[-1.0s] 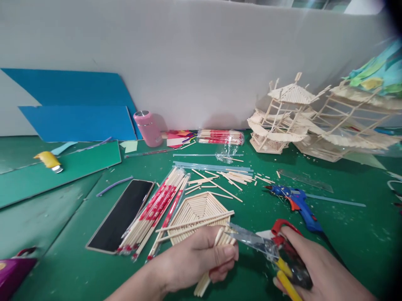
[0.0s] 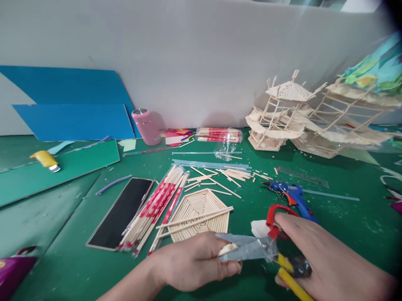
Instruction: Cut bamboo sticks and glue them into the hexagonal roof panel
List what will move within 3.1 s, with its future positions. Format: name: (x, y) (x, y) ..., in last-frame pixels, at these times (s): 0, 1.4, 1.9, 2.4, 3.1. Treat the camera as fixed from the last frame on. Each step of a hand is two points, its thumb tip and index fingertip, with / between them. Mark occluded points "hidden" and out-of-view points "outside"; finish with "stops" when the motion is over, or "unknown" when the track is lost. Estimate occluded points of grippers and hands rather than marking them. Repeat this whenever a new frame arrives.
red and yellow scissors: (274, 249) (273, 250) (266, 253) (266, 260) hidden
bundle of short bamboo sticks: (226, 251) (228, 243) (227, 237) (227, 241) (229, 247)
left hand: (243, 271)/(227, 286) (236, 246)/(238, 262) (242, 236)/(242, 250) (234, 242)/(231, 251) (225, 242)/(229, 247)
right hand: (281, 269)/(281, 242) (279, 270)/(274, 253) (270, 285)/(256, 243) (265, 256)/(259, 262) unknown

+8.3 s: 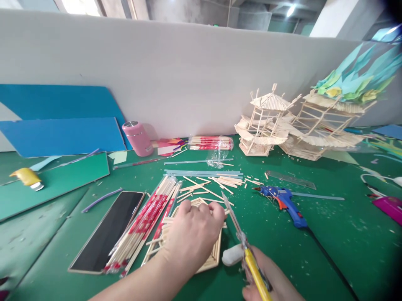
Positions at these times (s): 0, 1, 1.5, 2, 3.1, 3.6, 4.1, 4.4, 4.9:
red and yellow scissors: (247, 250) (257, 255) (257, 261) (258, 268) (258, 269) (265, 255) (266, 246) (267, 241) (299, 232)
bundle of short bamboo sticks: (222, 222) (222, 231) (221, 238) (222, 244) (221, 251) (223, 251) (224, 248) (211, 252) (240, 217)
left hand: (203, 217)/(212, 210) (231, 229)/(227, 248) (226, 235)/(223, 252) (227, 240)/(227, 261) (222, 246)/(222, 257) (234, 254)/(224, 272) (232, 242)/(219, 266) (220, 224)/(231, 244) (255, 217)/(253, 237)
right hand: (245, 294)/(230, 262) (253, 286)/(241, 242) unknown

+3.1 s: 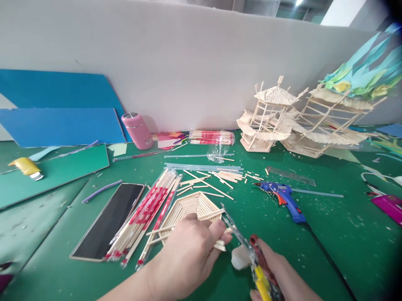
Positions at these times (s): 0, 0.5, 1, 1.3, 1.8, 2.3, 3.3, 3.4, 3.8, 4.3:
red and yellow scissors: (255, 260) (263, 248) (264, 239) (265, 234) (299, 226) stops
bundle of short bamboo sticks: (220, 242) (222, 243) (223, 240) (210, 243) (239, 211) (245, 219) (241, 211) (243, 208) (243, 209) (242, 212)
left hand: (221, 238)/(221, 249) (233, 246)/(222, 263) (231, 235)/(218, 257) (220, 216)/(230, 236) (255, 211)/(252, 230) (259, 221)/(259, 232) (250, 215)/(254, 225) (250, 216)/(256, 222) (249, 218)/(251, 225) (257, 214)/(258, 229)
right hand: (254, 255)/(245, 257) (254, 253)/(247, 246) unknown

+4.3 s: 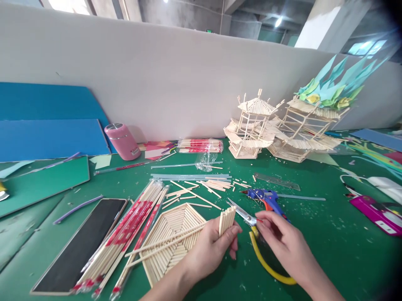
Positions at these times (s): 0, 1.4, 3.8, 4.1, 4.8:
red and yellow scissors: (259, 230) (285, 201) hidden (248, 256) (250, 265)
bundle of short bamboo sticks: (226, 224) (227, 221) (187, 241) (188, 242) (200, 263)
left hand: (240, 226)/(242, 242) (237, 223)/(239, 239) (200, 243)/(203, 257) (201, 244)/(204, 262) (206, 277)/(212, 296)
right hand: (259, 226)/(256, 221) (260, 209)/(265, 199) unknown

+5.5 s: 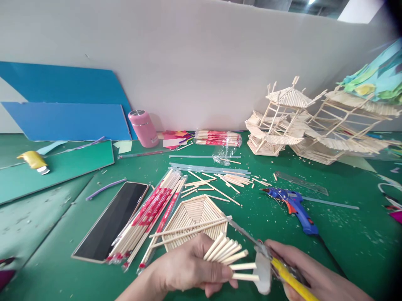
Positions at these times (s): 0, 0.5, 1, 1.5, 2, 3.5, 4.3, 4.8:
red and yellow scissors: (274, 262) (270, 265) (291, 222) (282, 232) (291, 239) stops
bundle of short bamboo sticks: (225, 255) (226, 255) (254, 240) (244, 242) (225, 207) (210, 221) stops
long bamboo stick: (190, 227) (190, 227) (190, 227) (190, 227) (190, 227) (207, 229) (203, 255) (184, 223)
long bamboo stick: (188, 233) (188, 233) (188, 233) (188, 233) (188, 233) (208, 273) (213, 256) (228, 248)
hexagonal bamboo panel: (195, 226) (195, 226) (195, 226) (195, 226) (195, 226) (215, 241) (212, 239) (212, 239)
left hand: (234, 274)/(239, 292) (238, 274)/(241, 290) (268, 242)/(261, 232) (251, 258)/(250, 257) (212, 214)/(221, 212) (223, 235)/(217, 225) (203, 255)/(205, 249) (182, 237)/(187, 247)
right hand: (277, 279)/(258, 252) (266, 274)/(255, 251) (283, 229)/(280, 216) (287, 241)/(292, 223) (253, 225)/(252, 214) (249, 254)/(243, 257) (243, 246)/(235, 246) (233, 224)/(226, 221)

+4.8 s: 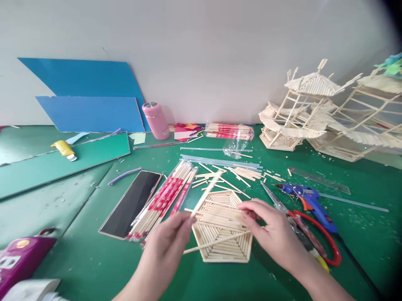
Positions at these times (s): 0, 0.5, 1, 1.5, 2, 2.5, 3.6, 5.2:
long bamboo stick: (196, 209) (164, 201) (219, 216) (224, 223) (224, 225) (224, 226) (226, 231) hidden
left hand: (194, 222)/(198, 231) (166, 193)/(176, 192) (226, 207)/(234, 222) (231, 219)/(239, 228) (231, 221)/(236, 231) (232, 221)/(236, 236) (231, 226)/(240, 234) unknown
right hand: (244, 214)/(237, 211) (188, 204)/(192, 211) (235, 171)/(230, 182) (239, 179)/(237, 193) (239, 179)/(238, 192) (239, 179)/(242, 194) (242, 173)/(239, 181) (243, 173)/(240, 183)

